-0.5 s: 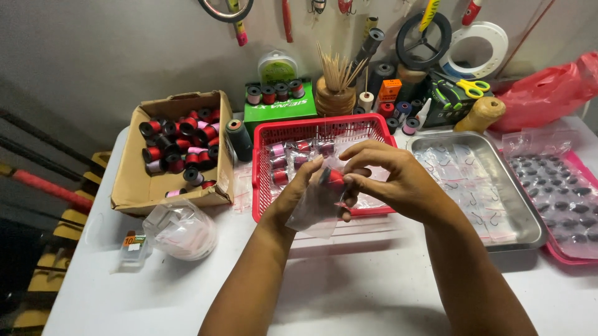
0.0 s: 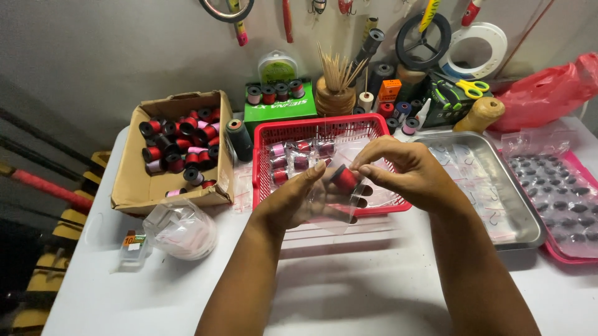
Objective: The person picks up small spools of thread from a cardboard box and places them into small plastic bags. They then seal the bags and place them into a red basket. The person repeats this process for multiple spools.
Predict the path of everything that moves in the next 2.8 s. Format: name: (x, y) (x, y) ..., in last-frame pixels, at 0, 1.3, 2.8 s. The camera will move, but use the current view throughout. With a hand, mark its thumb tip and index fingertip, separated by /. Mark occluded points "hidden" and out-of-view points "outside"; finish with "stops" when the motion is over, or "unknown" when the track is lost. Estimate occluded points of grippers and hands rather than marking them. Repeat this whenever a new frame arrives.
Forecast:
red thread spool: (345, 179) (348, 182) (330, 168)
small clear plastic bag: (332, 194) (341, 180) (331, 158)
left hand: (323, 160)/(360, 182) (348, 173)/(350, 169) (325, 155)/(330, 152)
right hand: (360, 172)/(354, 171) (357, 159)/(353, 155) (355, 143)/(352, 146)

